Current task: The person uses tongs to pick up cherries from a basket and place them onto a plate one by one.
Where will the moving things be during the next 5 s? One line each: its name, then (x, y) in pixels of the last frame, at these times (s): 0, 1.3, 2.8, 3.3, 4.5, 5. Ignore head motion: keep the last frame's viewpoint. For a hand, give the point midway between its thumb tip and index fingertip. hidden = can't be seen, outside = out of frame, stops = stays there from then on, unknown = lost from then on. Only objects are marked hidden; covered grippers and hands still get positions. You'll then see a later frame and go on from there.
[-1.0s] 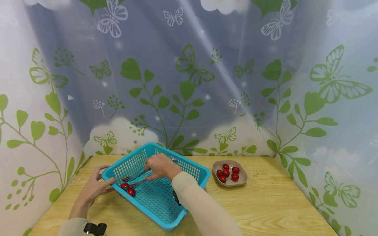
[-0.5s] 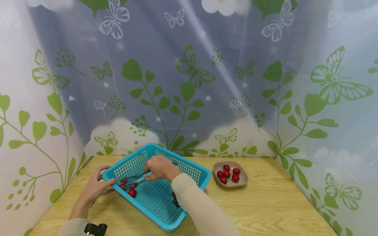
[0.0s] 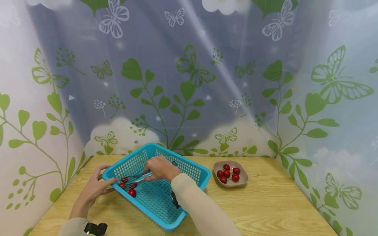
metal tongs: (146, 174) (149, 175) (147, 164) (149, 157) (187, 146) (210, 148)
red cherry: (123, 186) (123, 186) (119, 173) (119, 165) (154, 149) (177, 148)
right hand: (146, 175) (147, 176) (146, 163) (147, 158) (181, 145) (201, 146)

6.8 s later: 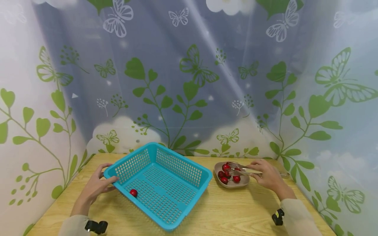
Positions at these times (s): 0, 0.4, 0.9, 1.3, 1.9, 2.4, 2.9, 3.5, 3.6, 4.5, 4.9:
metal tongs: (256, 171) (259, 174) (262, 175) (262, 176) (256, 168) (243, 161) (229, 156) (211, 154) (207, 153) (175, 152) (167, 155)
red cherry: (226, 168) (230, 171) (231, 174) (230, 174) (231, 179) stops
right hand: (245, 168) (249, 171) (250, 173) (250, 173) (243, 165) (233, 157) (220, 154) (202, 153) (199, 153) (169, 153) (161, 157)

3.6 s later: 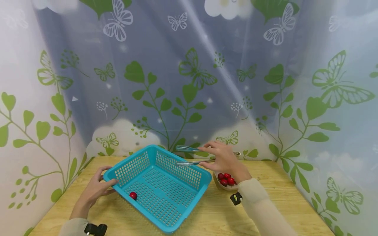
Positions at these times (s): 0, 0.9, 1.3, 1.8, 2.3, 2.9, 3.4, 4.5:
metal tongs: (207, 155) (174, 154) (167, 157) (158, 166) (155, 175) (155, 175) (161, 164) (169, 159)
red cherry: (133, 195) (133, 195) (133, 195) (133, 195) (133, 195) (132, 192) (134, 177) (139, 170)
right hand: (198, 154) (168, 155) (161, 159) (154, 169) (152, 178) (152, 178) (157, 166) (165, 161)

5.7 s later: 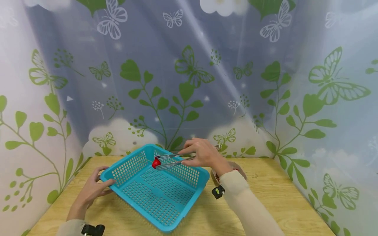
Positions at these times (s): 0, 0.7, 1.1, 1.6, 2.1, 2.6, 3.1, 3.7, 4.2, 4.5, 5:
metal tongs: (187, 156) (222, 157) (239, 159) (252, 164) (257, 168) (259, 171) (260, 171) (254, 171) (247, 184) (244, 192) (241, 197)
red cherry: (157, 163) (190, 162) (207, 160) (222, 164) (227, 168) (229, 170) (231, 174) stops
right hand: (181, 157) (212, 158) (228, 159) (240, 164) (244, 167) (245, 169) (245, 169) (242, 169) (235, 182) (232, 190) (229, 193)

